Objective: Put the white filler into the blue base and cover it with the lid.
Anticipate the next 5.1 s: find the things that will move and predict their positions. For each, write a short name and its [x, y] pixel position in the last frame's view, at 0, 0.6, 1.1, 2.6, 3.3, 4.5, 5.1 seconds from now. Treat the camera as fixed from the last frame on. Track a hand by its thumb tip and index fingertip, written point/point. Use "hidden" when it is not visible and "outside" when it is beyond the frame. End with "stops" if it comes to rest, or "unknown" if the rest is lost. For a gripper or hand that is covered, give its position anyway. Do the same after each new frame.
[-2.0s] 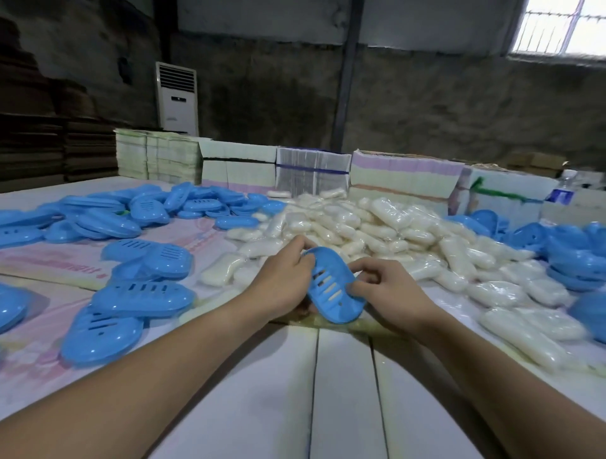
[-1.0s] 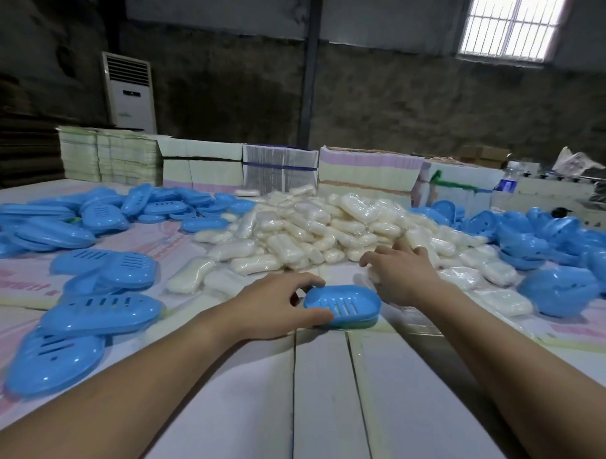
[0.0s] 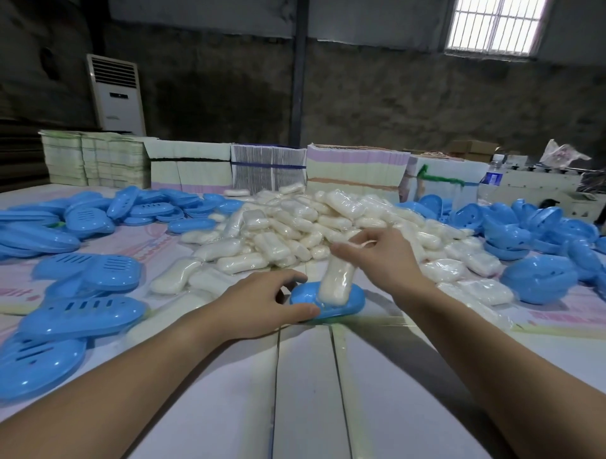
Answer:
white wrapped filler: [337, 278] [320, 290] [324, 291] [332, 291] [326, 292] [313, 300] hidden
blue lid with heart holes: [540, 277] [540, 277] [540, 277] [499, 223] [357, 251] [334, 286] [330, 290]
left hand: [321, 310]/[312, 280] [324, 307]/[305, 292] [316, 302]/[307, 277] [315, 303]/[321, 273] [314, 302]/[310, 261] [315, 310]/[311, 268] [313, 305]/[309, 266]
right hand: [330, 244]/[346, 247] [331, 265]/[360, 282] [332, 270]/[363, 283] [488, 245]/[470, 232] [363, 233]/[349, 227] [336, 298]/[331, 267] [332, 300]/[323, 267]

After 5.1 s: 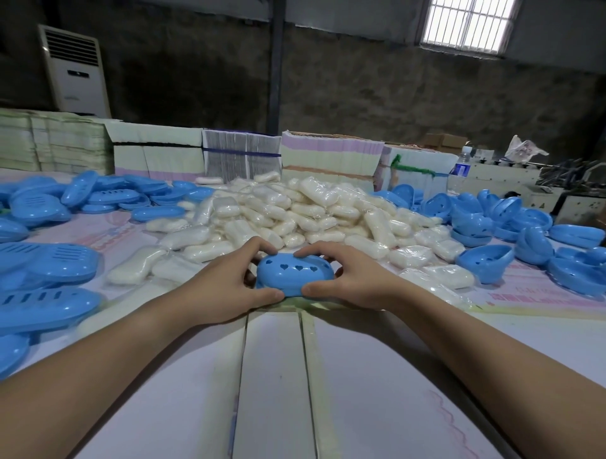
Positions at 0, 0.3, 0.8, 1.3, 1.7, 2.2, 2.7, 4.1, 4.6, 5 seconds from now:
blue slotted base: [294, 293] [293, 292] [291, 293] [289, 293] [290, 281] [290, 270] [292, 270] outside outside outside
blue lid with heart holes: [294, 274] [294, 273] [290, 274] [286, 276] [288, 270] [287, 267] [290, 268] outside outside outside
right hand: [302, 286]/[294, 253] [300, 285]/[294, 254] [299, 287]/[290, 253] [296, 287]/[286, 256] [302, 292]/[293, 249] [303, 280]/[299, 247] [302, 282]/[299, 247] outside unknown

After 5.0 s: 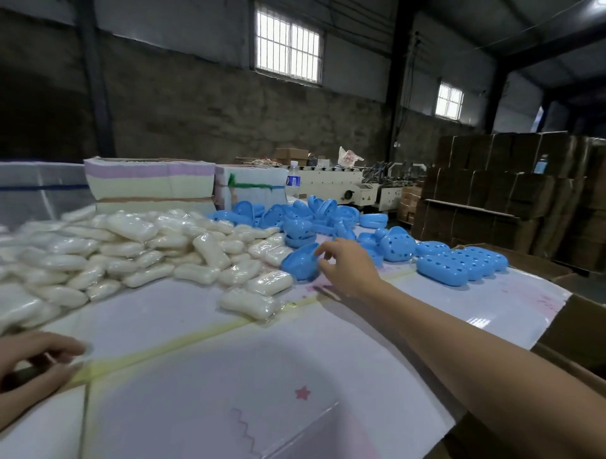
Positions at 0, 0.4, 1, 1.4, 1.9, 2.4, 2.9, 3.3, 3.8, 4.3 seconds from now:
blue slotted base: outside outside outside outside outside outside [24, 375] [15, 374] [37, 365] [39, 377]
white wrapped filler: [196, 274] [196, 274] [196, 274] [196, 274] [196, 274] [196, 274] [196, 274] [188, 273] [164, 290] [82, 346]

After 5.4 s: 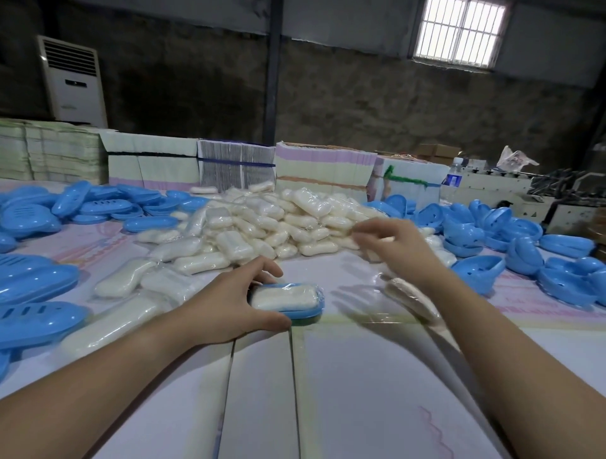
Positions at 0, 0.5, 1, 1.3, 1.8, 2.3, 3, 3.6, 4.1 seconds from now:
blue slotted base: [292, 310] [309, 306] [312, 309] [311, 310] [315, 310] [311, 313] [287, 317] [293, 320] [288, 308]
white wrapped filler: [285, 298] [313, 292] [318, 296] [318, 296] [322, 298] [315, 302] [285, 306] hidden hidden
blue lid with heart holes: [478, 270] [488, 260] [418, 232] [380, 239] [369, 262] [317, 255] [281, 279] [290, 296] [288, 291]
blue lid with heart holes: [480, 282] [445, 262] [413, 243] [376, 261] [368, 265] [362, 269] stops
left hand: [291, 326]/[286, 275] [292, 328]/[287, 279] [286, 325]/[285, 281] [286, 325]/[285, 281] [289, 325]/[287, 282] [291, 322]/[286, 260] [250, 289]/[284, 262] [284, 312]/[291, 268] [282, 298]/[289, 265]
right hand: [353, 237]/[349, 233] [442, 266]/[448, 259] [414, 254]/[403, 237] [374, 249]/[368, 241] [390, 242]/[391, 241] [333, 227]/[326, 217] [294, 290]/[278, 252] [308, 304]/[296, 272] [310, 310]/[295, 265]

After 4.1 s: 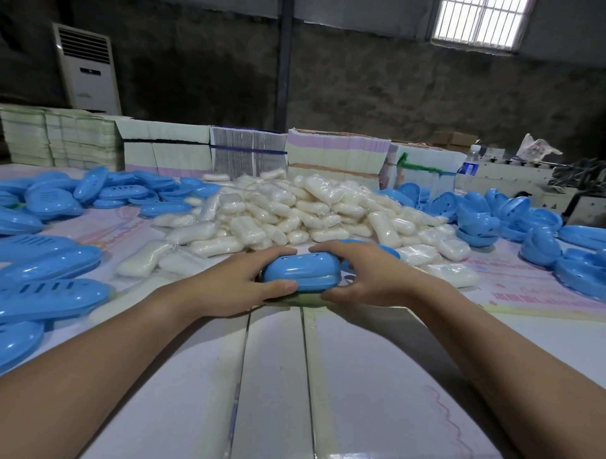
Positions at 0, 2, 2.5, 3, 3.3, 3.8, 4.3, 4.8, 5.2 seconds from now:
blue slotted base: [303, 286] outside outside outside hidden hidden hidden hidden hidden
blue lid with heart holes: [302, 271] outside outside outside hidden hidden hidden hidden hidden
blue slotted base: [49, 267] [49, 267] [49, 267] [49, 267] [49, 267] [49, 267] [38, 269] [216, 227] [295, 284]
right hand: [322, 293]/[308, 250] outside outside [424, 249]/[414, 253] [293, 241]/[295, 254] [268, 273]/[259, 278] [248, 284]/[238, 287] [281, 251]/[270, 256] [340, 228]/[331, 231]

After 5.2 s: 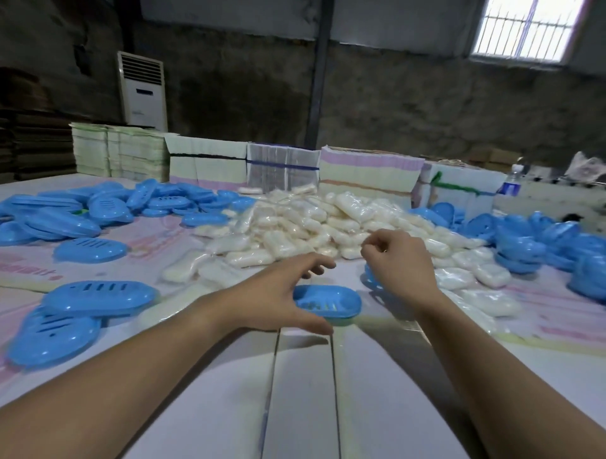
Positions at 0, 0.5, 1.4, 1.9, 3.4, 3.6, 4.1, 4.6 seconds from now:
blue slotted base: [327, 302] [335, 308] [353, 318] [346, 314] [345, 320] stops
white wrapped filler: [471, 312] [471, 312] [428, 289] [353, 291] [350, 306] [350, 306] hidden hidden
blue lid with heart holes: [375, 276] [375, 276] [375, 276] [375, 276] [351, 247] [342, 247] [335, 294] [342, 298]
left hand: [331, 331]/[337, 266] [334, 327]/[335, 278] [343, 337]/[346, 281] [339, 329]/[335, 272] [348, 304]/[333, 242] [347, 292]/[328, 235] [331, 315]/[339, 268] [336, 309]/[339, 268]
right hand: [370, 248]/[361, 250] [415, 296]/[422, 272] [412, 259]/[409, 236] [359, 282]/[363, 263] [360, 254]/[370, 211] [353, 258]/[362, 211] [357, 305]/[343, 256] [359, 315]/[345, 276]

